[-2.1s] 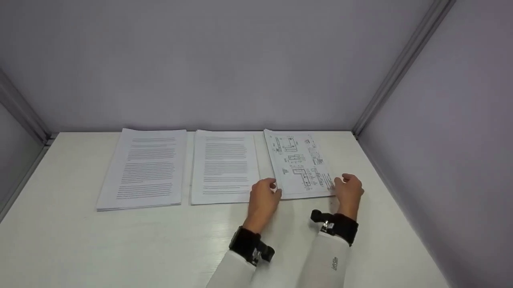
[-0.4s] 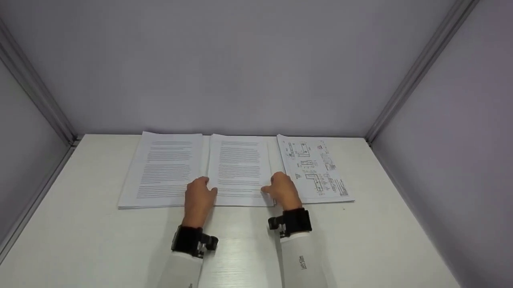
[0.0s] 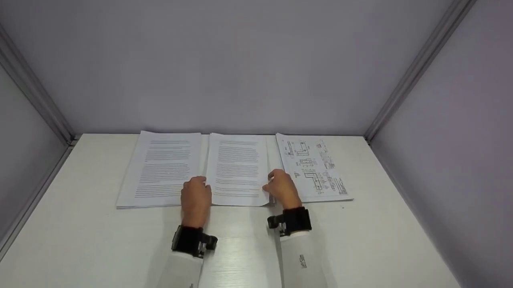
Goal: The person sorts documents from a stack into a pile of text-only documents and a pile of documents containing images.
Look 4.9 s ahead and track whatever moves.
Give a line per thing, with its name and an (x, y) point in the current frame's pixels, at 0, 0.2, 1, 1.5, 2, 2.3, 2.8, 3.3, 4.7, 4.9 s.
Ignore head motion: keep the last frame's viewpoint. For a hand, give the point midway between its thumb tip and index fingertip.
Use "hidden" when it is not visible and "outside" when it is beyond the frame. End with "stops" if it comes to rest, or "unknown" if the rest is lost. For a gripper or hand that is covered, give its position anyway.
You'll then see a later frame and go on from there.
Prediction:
left hand: (208, 181) (206, 184) (209, 192) (206, 188) (209, 189) (213, 191) (216, 183) (211, 181) (214, 175) (210, 177)
right hand: (267, 182) (267, 185) (265, 186) (252, 187) (267, 182) (268, 183) (270, 185) (271, 179) (266, 179) (265, 180)

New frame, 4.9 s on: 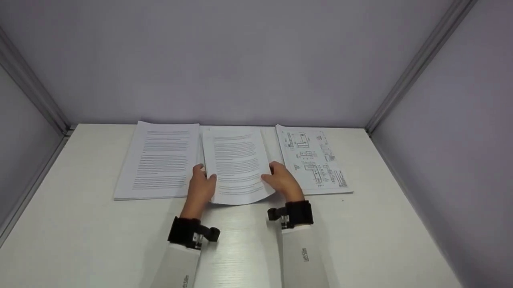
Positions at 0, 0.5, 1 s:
text-only printed document: (236, 164) (236, 164) (228, 152)

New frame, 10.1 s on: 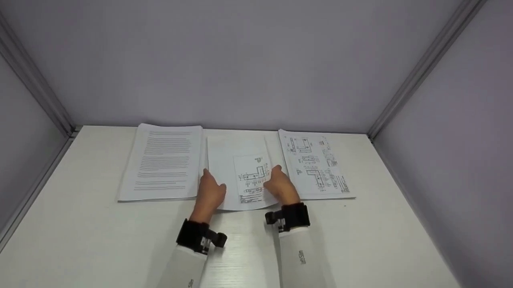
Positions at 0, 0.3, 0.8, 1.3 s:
sheet with small technical drawing: (239, 172) (240, 172) (245, 163) (252, 155)
right hand: (273, 175) (271, 173) (272, 169) (279, 165)

